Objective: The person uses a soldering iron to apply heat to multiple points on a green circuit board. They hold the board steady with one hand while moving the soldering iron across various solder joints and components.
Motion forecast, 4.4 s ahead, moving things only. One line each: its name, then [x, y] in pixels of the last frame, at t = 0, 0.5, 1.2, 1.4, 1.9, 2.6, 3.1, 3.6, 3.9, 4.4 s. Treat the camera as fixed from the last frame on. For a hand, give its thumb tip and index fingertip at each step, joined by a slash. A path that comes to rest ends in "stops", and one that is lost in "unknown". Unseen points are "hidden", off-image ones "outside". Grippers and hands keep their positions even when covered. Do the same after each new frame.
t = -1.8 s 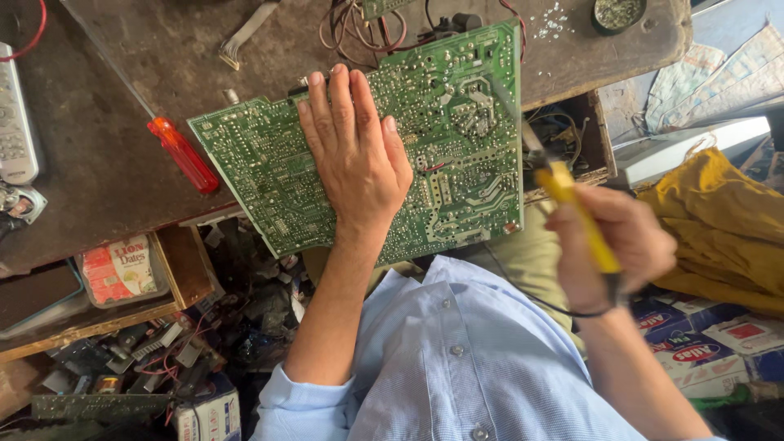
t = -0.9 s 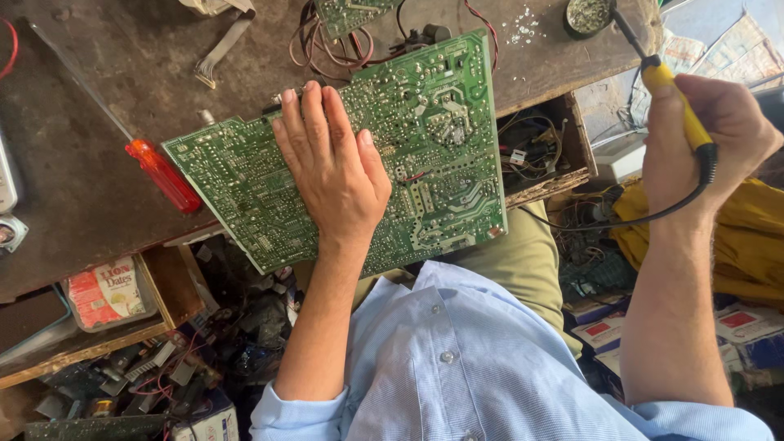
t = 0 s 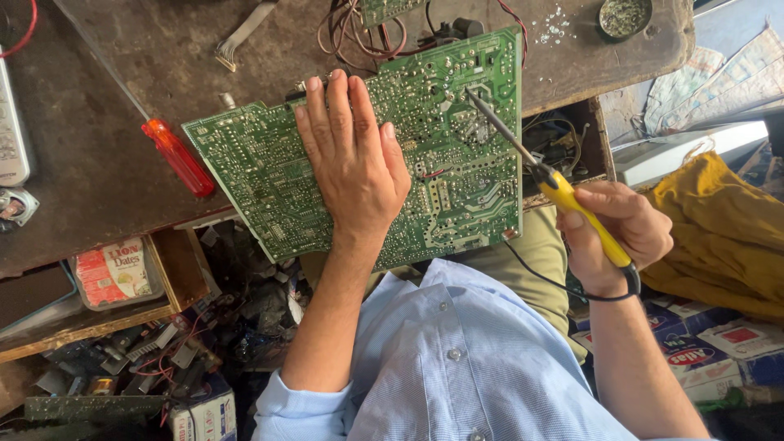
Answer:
yellow-handled soldering iron: [556, 189] [554, 177] [558, 176] [561, 173] [556, 170] [550, 176] [543, 180] [538, 179] [543, 179] [565, 162]
right hand: [571, 206]/[582, 200] [570, 195]/[580, 186] [578, 192]/[582, 189] [586, 185]/[584, 179] [575, 174]/[578, 162] [568, 188]/[571, 175] [547, 199]/[563, 189] [541, 203]/[558, 189] [550, 201]/[566, 193] [589, 177]/[587, 166]

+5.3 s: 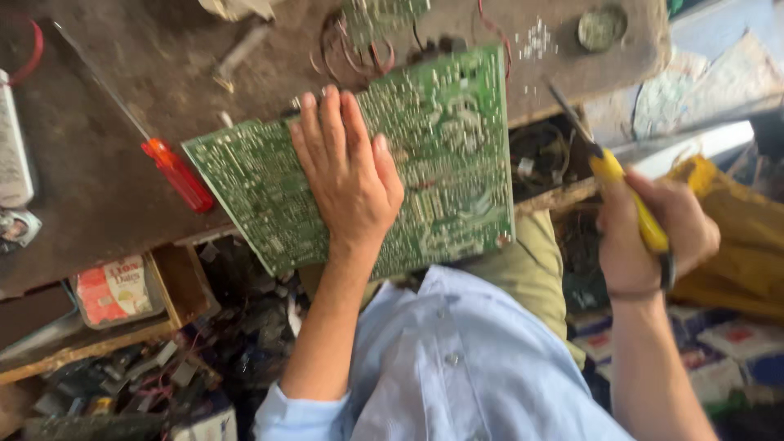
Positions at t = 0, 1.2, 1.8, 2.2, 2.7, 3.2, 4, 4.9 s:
yellow-handled soldering iron: [606, 169] [554, 179] [556, 168] [550, 208] [534, 203] [512, 210] [505, 213] [548, 190]
right hand: [619, 179]/[632, 183] [579, 195]/[581, 193] [581, 181]/[578, 174] [562, 219]/[572, 213] [543, 215]/[557, 210] [522, 225]/[531, 220] [506, 230]/[515, 226] [572, 204]/[574, 205]

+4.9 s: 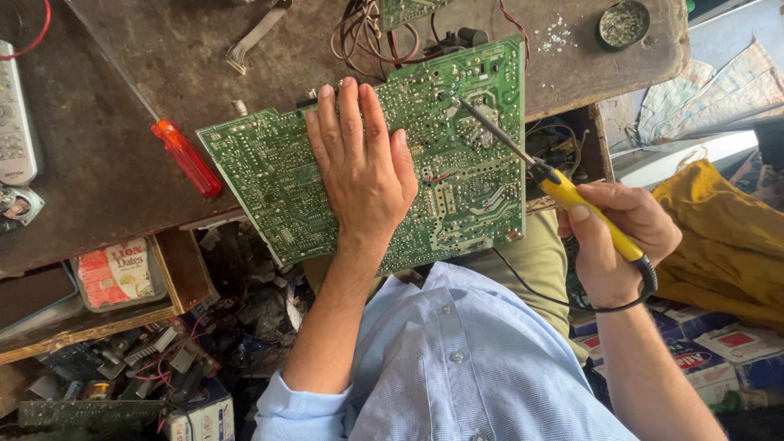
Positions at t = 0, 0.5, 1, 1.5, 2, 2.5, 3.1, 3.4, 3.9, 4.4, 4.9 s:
yellow-handled soldering iron: [559, 187] [578, 160] [600, 116] [580, 157] [529, 205] [521, 207] [521, 206] [523, 207] [529, 204] [522, 204] [517, 207]
right hand: [582, 203]/[584, 204] [606, 163]/[601, 166] [627, 103]/[624, 104] [606, 156]/[600, 162] [541, 222]/[553, 213] [520, 226]/[530, 220] [523, 226]/[531, 219] [522, 227]/[532, 220] [537, 218]/[551, 212] [527, 223]/[541, 214] [516, 226]/[527, 218]

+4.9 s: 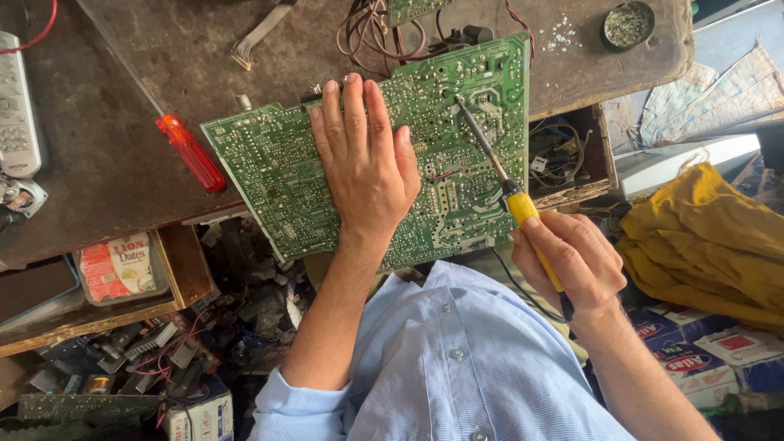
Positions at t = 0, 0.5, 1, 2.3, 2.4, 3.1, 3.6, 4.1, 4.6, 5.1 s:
yellow-handled soldering iron: [519, 206] [519, 206] [622, 173] [597, 199] [586, 223] [579, 221] [562, 233] [533, 258] [613, 219] [544, 216]
right hand: [518, 225]/[529, 217] [518, 227]/[525, 219] [656, 178]/[650, 173] [634, 227]/[625, 207] [620, 245]/[609, 225] [585, 249]/[595, 226] [563, 246]/[582, 235] [536, 269]/[548, 260] [609, 237]/[632, 228] [557, 226]/[566, 215]

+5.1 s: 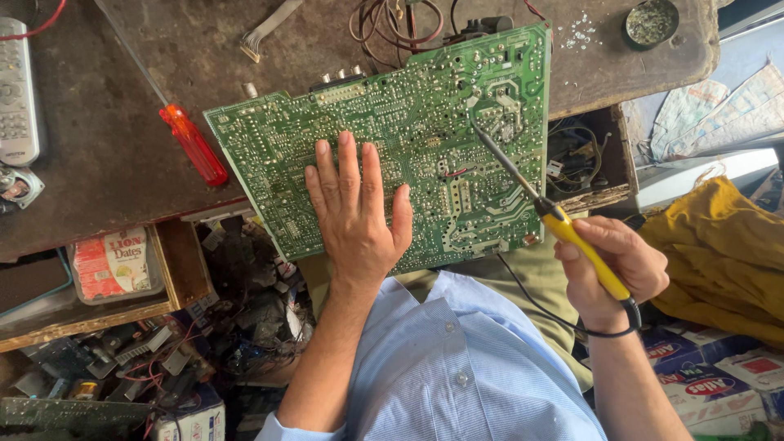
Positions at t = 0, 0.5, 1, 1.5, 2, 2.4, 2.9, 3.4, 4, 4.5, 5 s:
yellow-handled soldering iron: [559, 223] [557, 218] [560, 218] [557, 217] [559, 216] [565, 215] [559, 212] [559, 214] [566, 211] [699, 110] [587, 211]
right hand: [573, 233]/[582, 222] [569, 230]/[578, 215] [573, 232]/[580, 215] [570, 229]/[577, 214] [575, 229]/[581, 216] [582, 229]/[585, 218] [576, 223]/[578, 214] [574, 227]/[577, 217] [585, 227]/[585, 214] [715, 119]/[713, 109] [613, 226]/[616, 210]

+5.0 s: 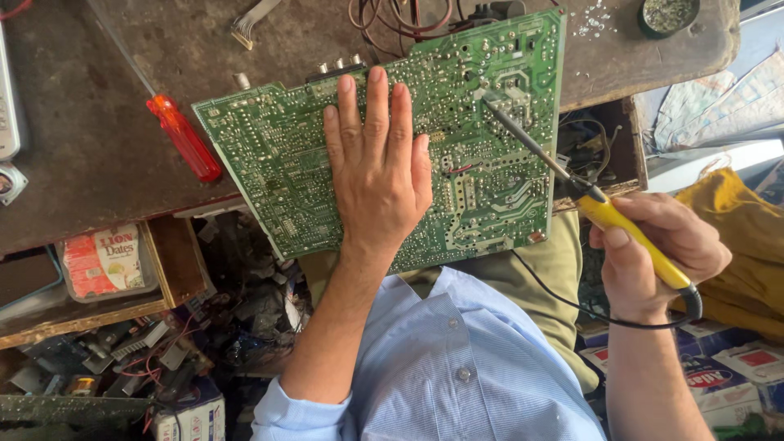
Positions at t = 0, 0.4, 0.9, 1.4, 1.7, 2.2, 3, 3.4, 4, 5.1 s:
yellow-handled soldering iron: [594, 207] [586, 202] [582, 199] [582, 199] [580, 199] [605, 197] [581, 192] [581, 192] [578, 191] [708, 153]
right hand: [622, 223]/[625, 206] [609, 217]/[607, 206] [603, 213]/[601, 202] [604, 213]/[602, 202] [602, 211]/[599, 202] [633, 211]/[628, 198] [607, 207]/[604, 196] [604, 204]/[601, 195] [602, 205]/[598, 195] [724, 173]/[720, 159]

